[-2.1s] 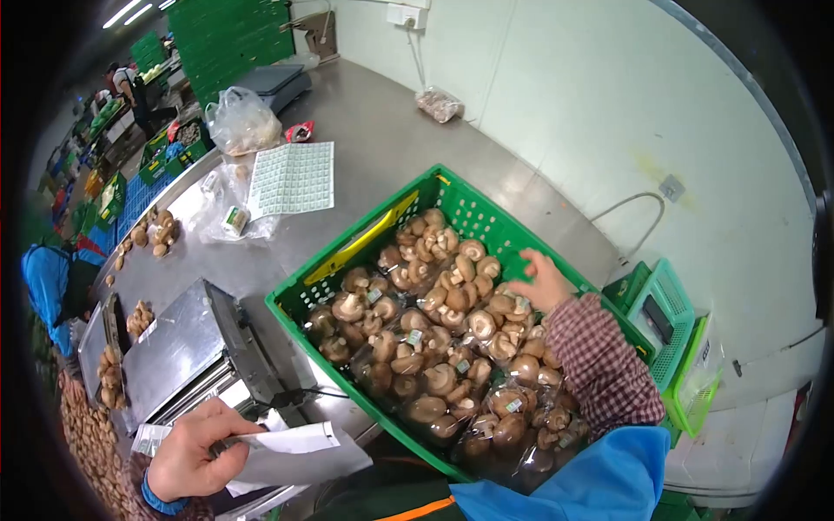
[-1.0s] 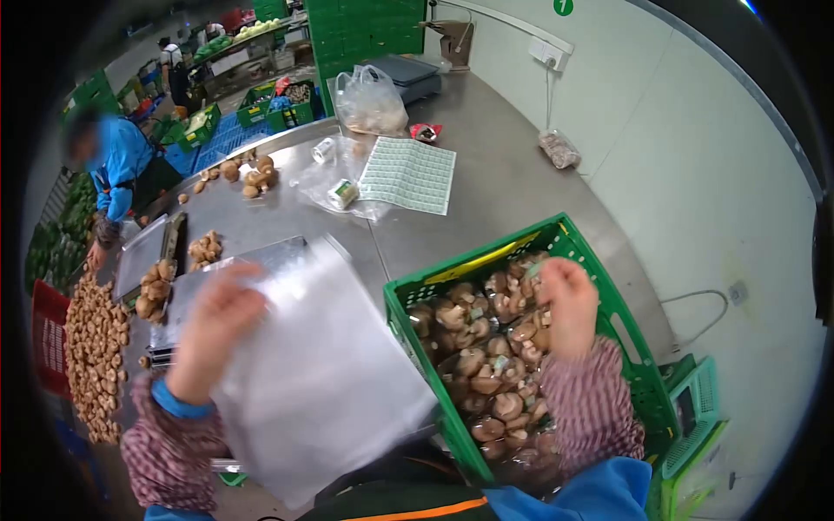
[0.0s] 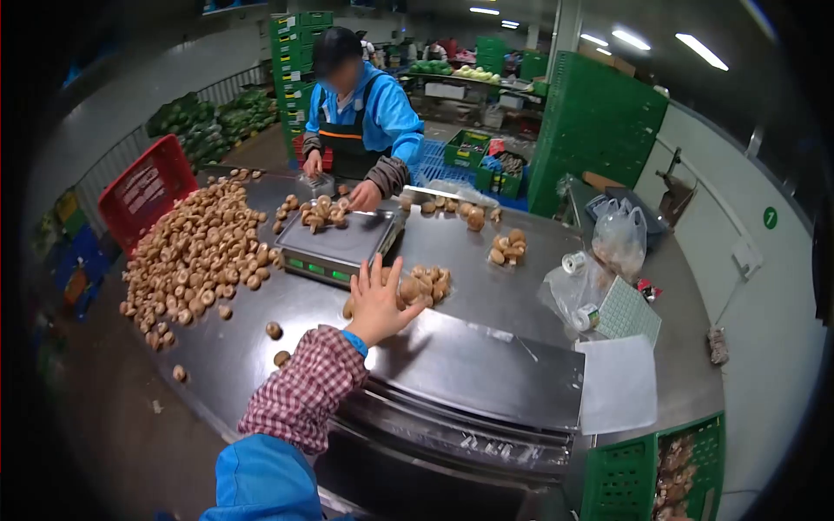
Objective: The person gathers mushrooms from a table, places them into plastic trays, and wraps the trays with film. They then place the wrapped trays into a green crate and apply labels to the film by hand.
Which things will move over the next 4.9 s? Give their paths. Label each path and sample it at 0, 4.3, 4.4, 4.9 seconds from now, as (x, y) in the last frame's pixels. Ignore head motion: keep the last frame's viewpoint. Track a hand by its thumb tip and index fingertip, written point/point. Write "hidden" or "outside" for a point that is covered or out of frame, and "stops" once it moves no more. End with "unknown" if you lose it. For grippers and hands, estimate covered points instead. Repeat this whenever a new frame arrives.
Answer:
clear tray of mushrooms: (323, 212) (415, 313) (422, 320) (419, 343)
left hand: (419, 305)/(398, 260) (424, 319)/(412, 287) (431, 336)/(426, 300) (415, 356)/(411, 312)
right hand: outside/(674, 515) (713, 425)/(713, 436) (698, 424)/(706, 425) (680, 375)/(677, 367)

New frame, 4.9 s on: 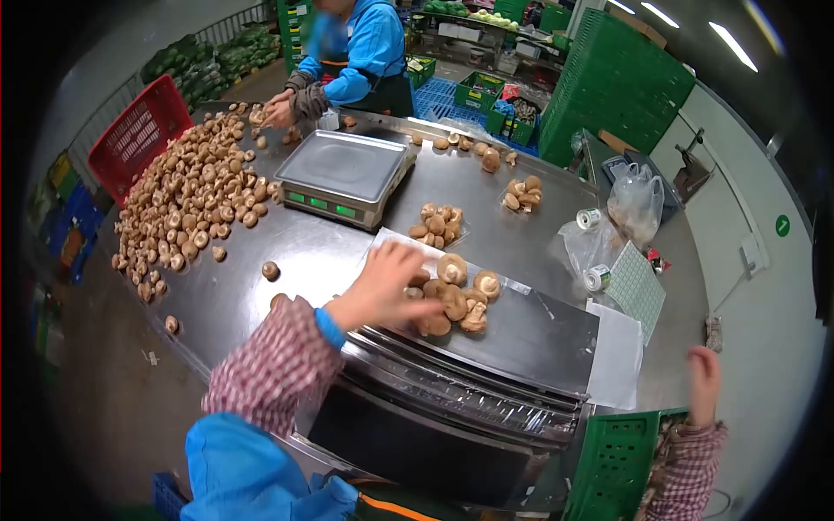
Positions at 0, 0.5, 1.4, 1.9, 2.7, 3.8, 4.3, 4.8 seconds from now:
clear tray of mushrooms: (450, 297) (448, 295) (451, 305) (452, 299) (460, 312) (494, 327) (485, 326) (485, 326)
clear cling film: (476, 401) (476, 401) (476, 401) (476, 401) (476, 401) (476, 401) (445, 401) (497, 298)
left hand: (433, 307)/(433, 256) (421, 268)/(424, 250) (426, 309)/(437, 279) (428, 306)/(435, 259) (438, 297)/(453, 277) (465, 334)/(472, 291) (372, 375)/(359, 383) (465, 245)/(477, 249)
right hand: (694, 359)/(692, 351) (467, 272)/(468, 253) (458, 317)/(466, 273) (466, 315)/(481, 264) (459, 326)/(479, 278) (508, 346)/(536, 301) (531, 437)/(536, 454) (556, 274)/(550, 266)

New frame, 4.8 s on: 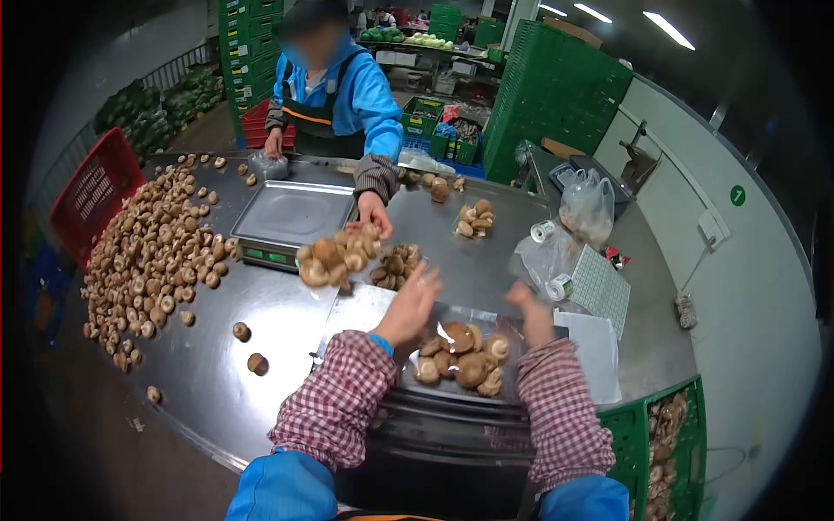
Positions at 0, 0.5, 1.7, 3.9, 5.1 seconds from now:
clear tray of mushrooms: (460, 358) (460, 381) outside hidden hidden
clear tray of mushrooms: (339, 254) (339, 254) (339, 254) (339, 254) (432, 475)
clear cling film: (467, 332) (458, 403) (459, 431) (475, 332) (443, 421)
left hand: (429, 288)/(440, 289) (421, 339)/(425, 368) outside (440, 300)/(447, 295) (364, 447)/(370, 456)
right hand: (519, 298)/(512, 291) (518, 358)/(499, 366) outside (529, 306)/(520, 301) (502, 491)/(497, 489)

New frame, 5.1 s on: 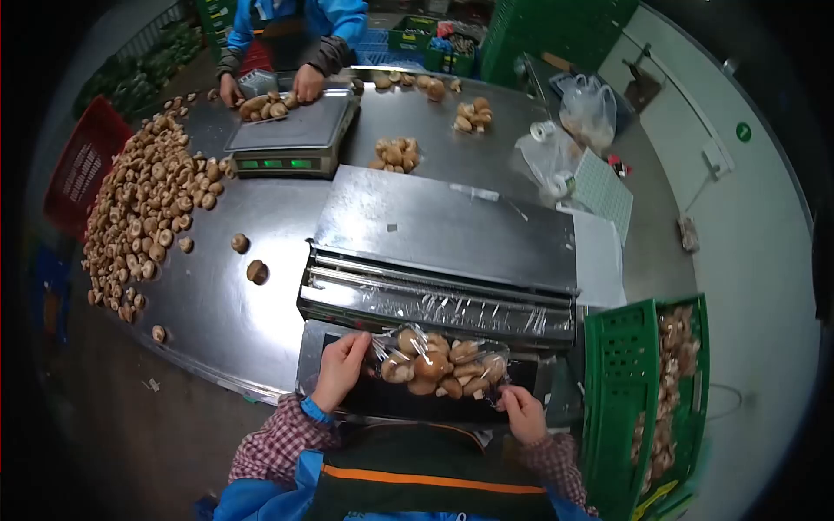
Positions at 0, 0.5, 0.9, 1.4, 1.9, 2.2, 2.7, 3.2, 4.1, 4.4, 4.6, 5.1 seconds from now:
clear tray of mushrooms: (439, 365) (418, 433) (558, 459) hidden hidden hidden hidden hidden hidden hidden hidden hidden
clear tray of mushrooms: (266, 107) (266, 107) (266, 107) (266, 107) (266, 107) (266, 107) (469, 237) (452, 228) (463, 232) stops
clear cling film: (443, 310) (443, 310) (443, 310) (443, 310) (443, 310) (443, 310) (443, 310) (443, 310) (443, 310) (441, 315) (445, 319) (471, 208)
left hand: (366, 336)/(373, 348) (380, 422)/(386, 429) (557, 439)/(570, 420) (596, 381)/(601, 377) unknown
right hand: (512, 387)/(506, 386) (461, 444)/(450, 438) (578, 461)/(568, 439) (694, 379)/(688, 380) unknown

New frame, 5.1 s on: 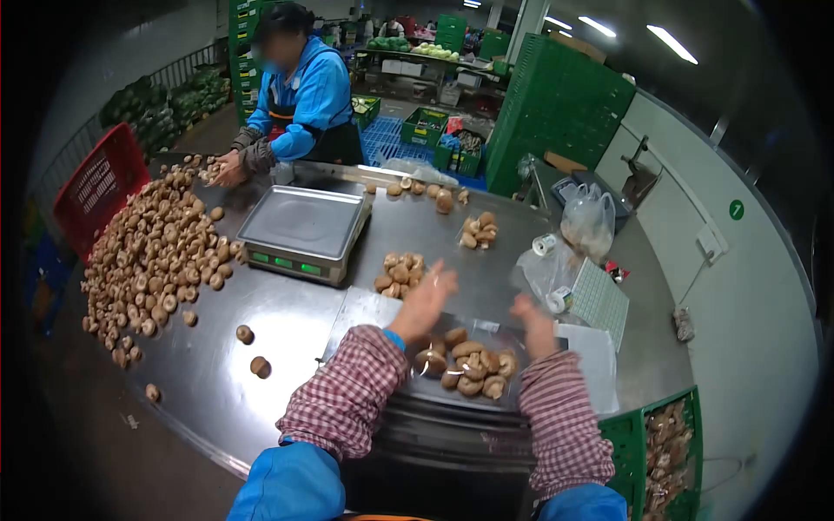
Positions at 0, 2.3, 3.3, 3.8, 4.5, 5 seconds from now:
clear tray of mushrooms: (467, 365) (692, 515) hidden hidden hidden hidden
clear tray of mushrooms: hidden (295, 212) (295, 212) (295, 212) (465, 371) (462, 367)
clear cling film: (472, 336) (439, 436) (439, 436) (439, 436) (439, 436) (444, 430)
left hand: (431, 290)/(446, 293) outside (394, 408)/(395, 387) (341, 316)/(310, 261) (446, 396)/(478, 357) (386, 421)/(369, 420)
right hand: (530, 319)/(522, 312) (710, 514)/(705, 505) (704, 446)/(707, 435) (383, 255)/(383, 220) (477, 380)/(501, 353) (515, 440)/(528, 447)

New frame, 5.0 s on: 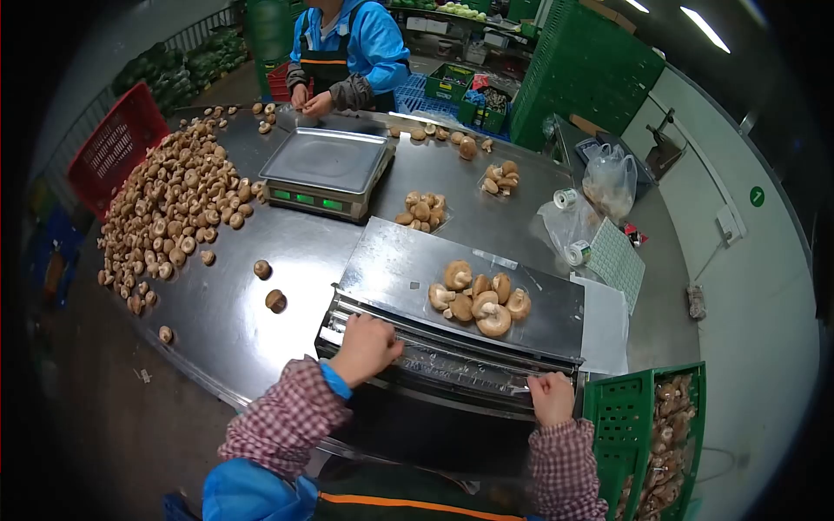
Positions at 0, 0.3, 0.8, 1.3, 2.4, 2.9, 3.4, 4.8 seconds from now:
clear tray of mushrooms: (478, 300) (478, 300) (478, 298) (453, 389) (404, 506) outside hidden hidden
clear tray of mushrooms: (422, 211) (422, 211) (422, 211) (422, 211) (422, 211) (422, 211) (422, 211) (448, 183)
clear cling film: (456, 369) (465, 397) (474, 325) (454, 368) (461, 370) stops
left hand: (399, 349)/(382, 348) (330, 346)/(330, 375) (451, 255)/(460, 267) (409, 348)/(414, 380) (399, 468)/(408, 477) (604, 485)/(612, 480) (508, 344)/(515, 343) (410, 188)/(414, 170)
right hand: (527, 383)/(539, 392) (611, 409)/(615, 422) (520, 281)/(511, 273) (507, 396)/(507, 369) (456, 517)/(433, 492) outside (675, 509)/(677, 504) (483, 207)/(489, 200)

